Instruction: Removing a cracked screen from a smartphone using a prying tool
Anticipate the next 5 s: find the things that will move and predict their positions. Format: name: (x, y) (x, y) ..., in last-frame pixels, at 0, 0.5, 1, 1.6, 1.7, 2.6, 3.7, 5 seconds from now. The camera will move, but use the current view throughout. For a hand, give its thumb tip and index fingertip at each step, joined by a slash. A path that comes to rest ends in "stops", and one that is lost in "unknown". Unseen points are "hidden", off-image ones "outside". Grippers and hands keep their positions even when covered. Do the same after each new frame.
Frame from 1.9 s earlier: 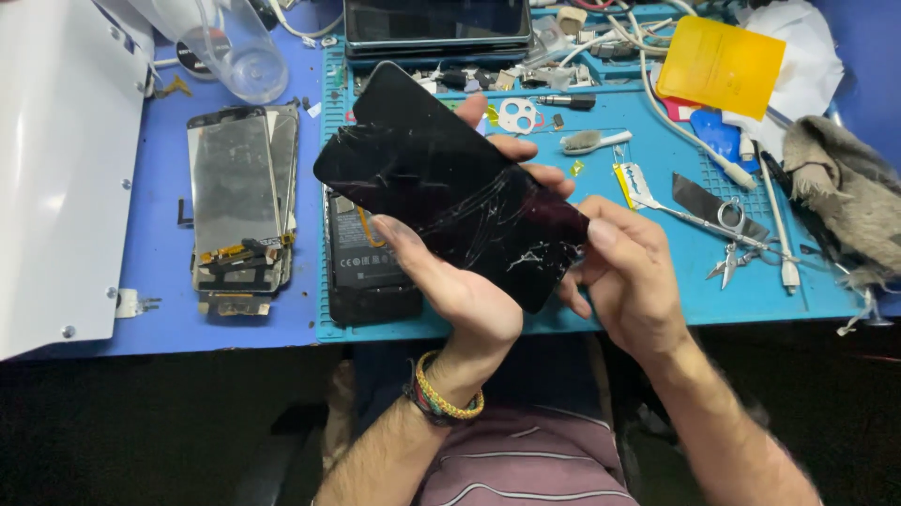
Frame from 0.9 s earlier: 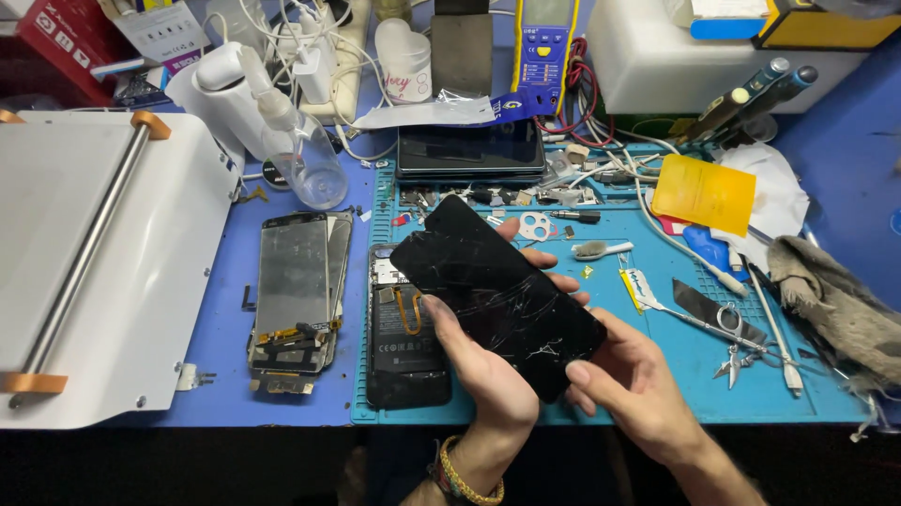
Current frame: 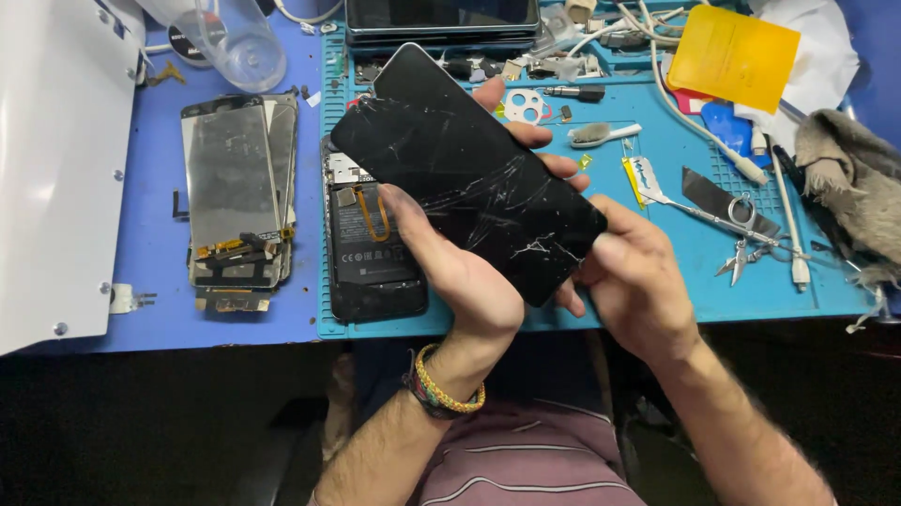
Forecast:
cracked black phone screen: (467, 176) (463, 176) (475, 199) (489, 202) (480, 199) (481, 179) (456, 182) (446, 182)
left hand: (386, 189)/(492, 91) (393, 205)/(503, 93) (393, 217)/(502, 104) (399, 216)/(510, 107) (395, 209)/(506, 105) (398, 183)/(516, 93) (375, 206)/(475, 91) (377, 206)/(459, 94)
right hand: (581, 246)/(568, 241) (594, 214)/(549, 217) (549, 248)/(539, 202) (568, 235)/(536, 230) (547, 253)/(533, 214) (563, 267)/(547, 218) (549, 272)/(547, 231) (582, 259)/(581, 249)

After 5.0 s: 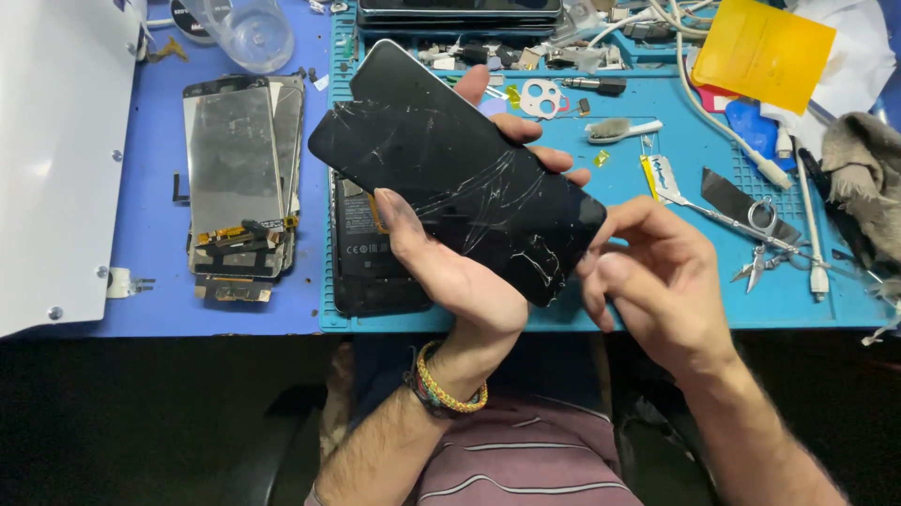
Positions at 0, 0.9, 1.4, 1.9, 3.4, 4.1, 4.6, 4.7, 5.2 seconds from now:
cracked black phone screen: (458, 173) (463, 176) (458, 178) (470, 180) (473, 202) (464, 175) (473, 186) (477, 180) (470, 179)
left hand: (386, 196)/(474, 80) (403, 202)/(495, 84) (396, 211)/(485, 86) (403, 206)/(494, 88) (400, 223)/(483, 97) (404, 222)/(482, 75) (410, 234)/(483, 78) (405, 222)/(483, 77) (410, 244)/(484, 75)
right hand: (596, 257)/(595, 246) (577, 233)/(546, 192) (542, 239)/(538, 207) (551, 281)/(549, 234) (542, 274)/(529, 248) (534, 248)/(542, 247) (548, 285)/(548, 271) (567, 286)/(552, 269) (546, 282)/(565, 284)

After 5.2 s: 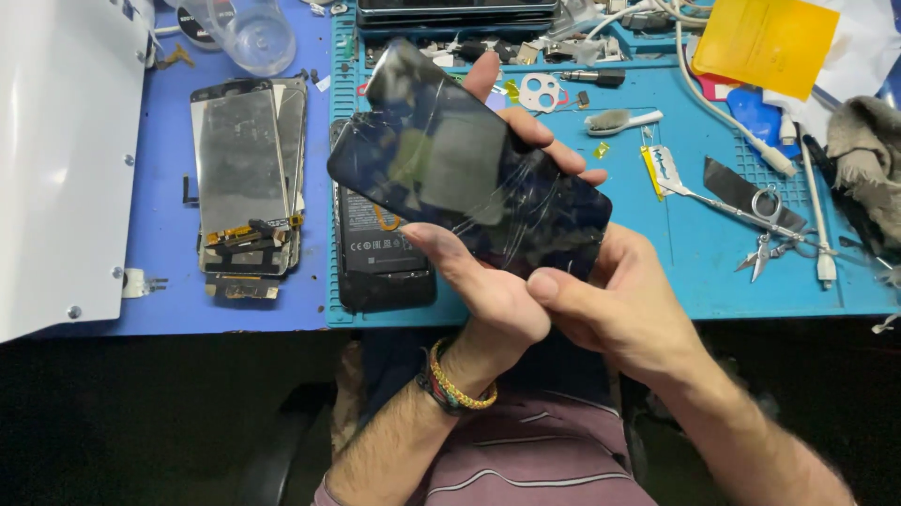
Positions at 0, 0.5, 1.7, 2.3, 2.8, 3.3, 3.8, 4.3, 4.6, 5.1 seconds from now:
cracked black phone screen: (470, 171) (468, 172) (450, 190) (450, 187) (451, 186) (453, 188) (454, 183) (459, 183) (447, 185) (451, 187)
left hand: (410, 234)/(482, 68) (398, 221)/(482, 67) (368, 237)/(444, 74) (368, 229)/(451, 72) (371, 235)/(452, 73) (368, 218)/(453, 76) (367, 211)/(459, 75) (371, 210)/(465, 73) (362, 216)/(451, 77) (362, 218)/(451, 78)
right hand: (548, 273)/(567, 276) (544, 280)/(561, 297) (539, 277)/(547, 290) (571, 271)/(550, 287) (536, 279)/(547, 301) (551, 300)/(551, 310) (571, 299)/(555, 309) (571, 283)/(554, 292) (568, 298)/(555, 300) (580, 287)/(563, 294)

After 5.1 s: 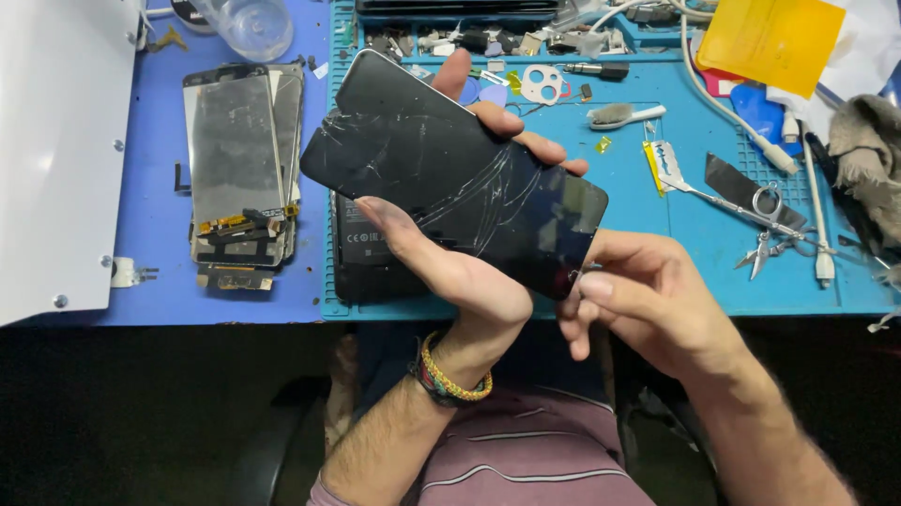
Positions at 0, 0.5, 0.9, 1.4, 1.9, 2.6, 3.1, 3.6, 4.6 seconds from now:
cracked black phone screen: (453, 176) (446, 177) (453, 176) (457, 173) (448, 168) (455, 170) (447, 177) (472, 215) (453, 176)
left hand: (362, 205)/(455, 62) (360, 207)/(445, 63) (363, 202)/(452, 67) (366, 182)/(464, 59) (359, 184)/(457, 58) (368, 183)/(464, 58) (365, 201)/(454, 62) (398, 243)/(467, 89) (392, 185)/(446, 75)
right hand: (582, 280)/(564, 287) (589, 262)/(557, 270) (594, 242)/(568, 258) (612, 191)/(569, 210) (564, 247)/(581, 245) (575, 257)/(569, 279) (578, 282)/(545, 253) (575, 243)/(572, 280) (622, 217)/(601, 242)

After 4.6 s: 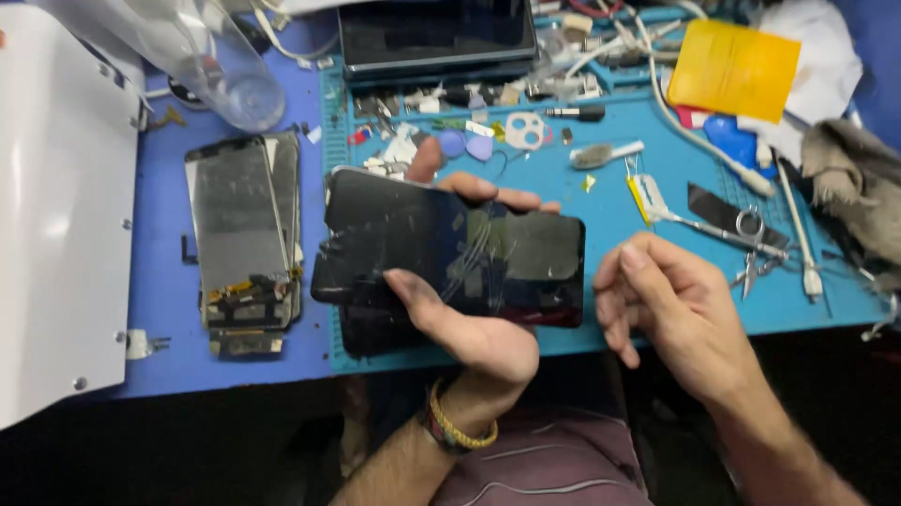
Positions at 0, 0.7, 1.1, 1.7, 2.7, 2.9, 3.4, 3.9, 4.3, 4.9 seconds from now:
cracked black phone screen: (450, 253) (479, 301) (465, 289) (489, 268) (510, 260) (517, 256) (509, 262) (510, 259) (510, 269) (516, 276)
left hand: (395, 273)/(436, 158) (415, 331)/(437, 191) (396, 307)/(429, 180) (418, 307)/(490, 171) (462, 297)/(415, 261) (430, 278)/(447, 218) (446, 293)/(450, 239) (439, 294)/(445, 234) (419, 280)/(533, 181) (415, 265)/(533, 181)
right hand: (614, 263)/(597, 287) (595, 279)/(588, 324) (622, 270)/(600, 287) (575, 313)/(582, 207) (560, 306)/(572, 196) (573, 240)/(565, 196) (585, 249)/(575, 200) (536, 297)/(546, 209) (570, 270)/(564, 224) (658, 264)/(646, 252)

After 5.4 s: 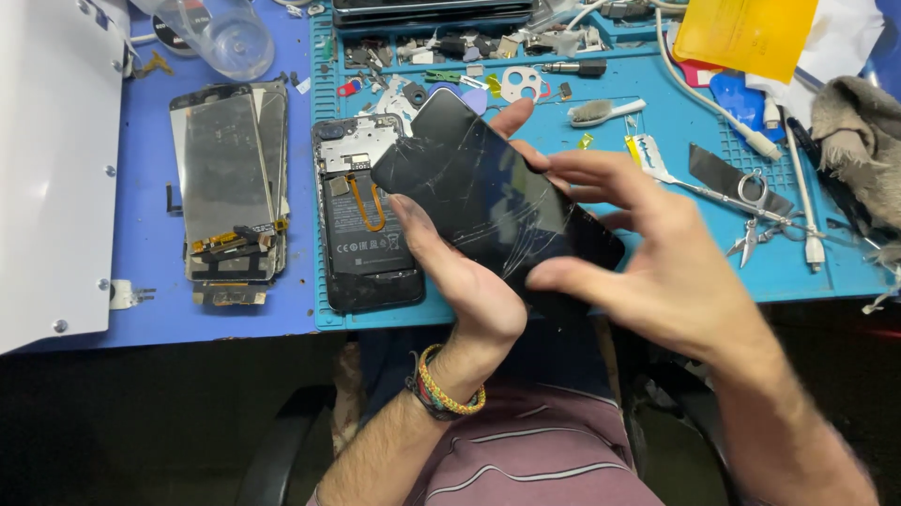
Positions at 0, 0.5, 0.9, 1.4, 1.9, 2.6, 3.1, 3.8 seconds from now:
cracked black phone screen: (498, 214) (496, 214) (502, 212) (514, 214) (535, 225) (545, 233) (550, 231) (524, 216)
left hand: (395, 197)/(523, 118) (399, 205)/(539, 174) (398, 209)/(540, 153) (425, 213)/(494, 161) (454, 232)/(436, 188) (469, 235)/(442, 191) (458, 216)/(463, 170) (409, 186)/(560, 109)
right hand: (540, 266)/(553, 167) (539, 237)/(536, 162) (565, 186)/(555, 149) (592, 180)/(600, 124) (536, 188)/(556, 92) (579, 109)/(572, 58) (556, 137)/(588, 50) (743, 212)/(809, 179)

